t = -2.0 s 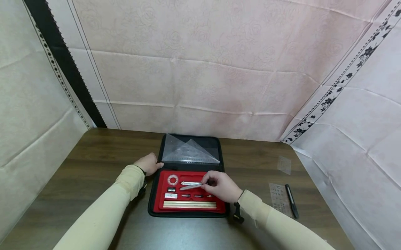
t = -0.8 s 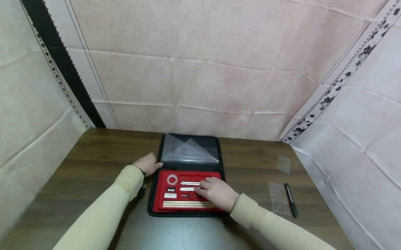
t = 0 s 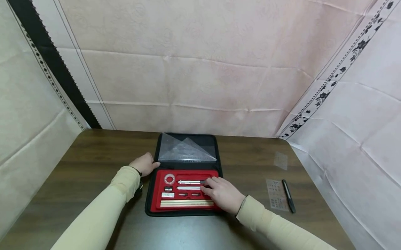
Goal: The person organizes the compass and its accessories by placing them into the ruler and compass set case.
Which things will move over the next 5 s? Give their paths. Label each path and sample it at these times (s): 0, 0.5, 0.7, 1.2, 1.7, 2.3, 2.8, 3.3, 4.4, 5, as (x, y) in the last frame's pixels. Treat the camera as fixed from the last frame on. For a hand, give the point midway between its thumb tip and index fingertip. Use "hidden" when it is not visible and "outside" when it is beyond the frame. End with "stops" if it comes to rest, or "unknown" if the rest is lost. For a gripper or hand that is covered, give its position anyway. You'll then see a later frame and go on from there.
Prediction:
black mechanical pencil: (289, 196) (289, 196) (289, 196) (287, 192) (286, 188) (284, 185) (279, 177) (236, 166) (186, 176) (188, 177)
right hand: (203, 193) (207, 193) (220, 185) (269, 176) (284, 184) (285, 189) (278, 179) (234, 169) (188, 182) (192, 184)

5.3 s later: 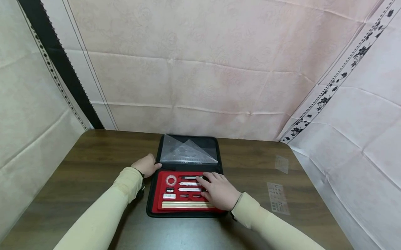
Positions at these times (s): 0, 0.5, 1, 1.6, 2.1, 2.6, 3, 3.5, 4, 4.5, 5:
large clear stencil template: (278, 199) (278, 199) (278, 199) (278, 199) (278, 199) (278, 199) (278, 199) (278, 199) (275, 194) (274, 192) (275, 190)
right hand: (196, 188) (194, 189) (195, 191) (199, 190) (199, 193) (199, 194) (212, 186) (259, 178) (275, 190) (274, 193) (272, 195)

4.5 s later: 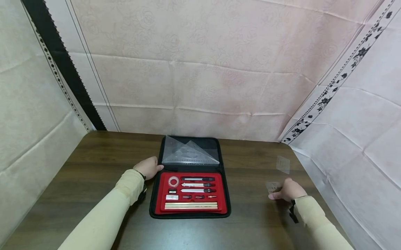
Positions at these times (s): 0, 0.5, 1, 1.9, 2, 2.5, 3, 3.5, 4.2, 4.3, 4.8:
large clear stencil template: (276, 191) (276, 190) (261, 183) (215, 142) (215, 143) (207, 143) (201, 147) (202, 151) (205, 154) stops
right hand: (275, 194) (274, 196) (260, 175) (219, 132) (218, 133) (210, 137) (205, 143) (206, 149) (214, 148) (213, 149) (212, 151)

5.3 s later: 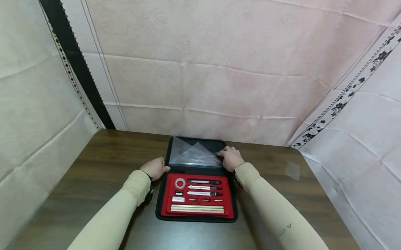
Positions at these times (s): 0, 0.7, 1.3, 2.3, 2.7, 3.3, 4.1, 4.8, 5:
small clear plastic template: (293, 170) (292, 169) (291, 167) (291, 171) (291, 170) (268, 163) (219, 144) (211, 145) (212, 148)
right hand: (220, 156) (279, 162) (288, 170) (293, 176) (292, 176) (268, 159) (223, 139) (219, 145) (218, 147)

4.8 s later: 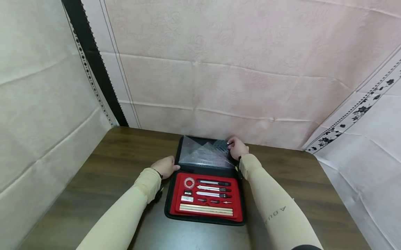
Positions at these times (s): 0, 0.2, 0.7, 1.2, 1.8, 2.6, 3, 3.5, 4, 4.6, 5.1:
small clear plastic template: (222, 146) (222, 149) (223, 155) (223, 157) hidden hidden hidden hidden hidden hidden hidden
right hand: (230, 146) (229, 147) (227, 153) (224, 155) (228, 153) (236, 161) (238, 162) (238, 166) (237, 165) (238, 176) (238, 171)

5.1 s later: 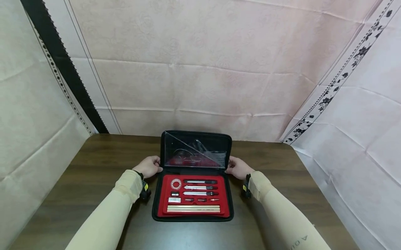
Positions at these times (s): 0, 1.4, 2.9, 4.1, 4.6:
black drafting set case with red tray: (194, 176) (193, 191) (195, 181) stops
left hand: (160, 167) (158, 170) (171, 164) stops

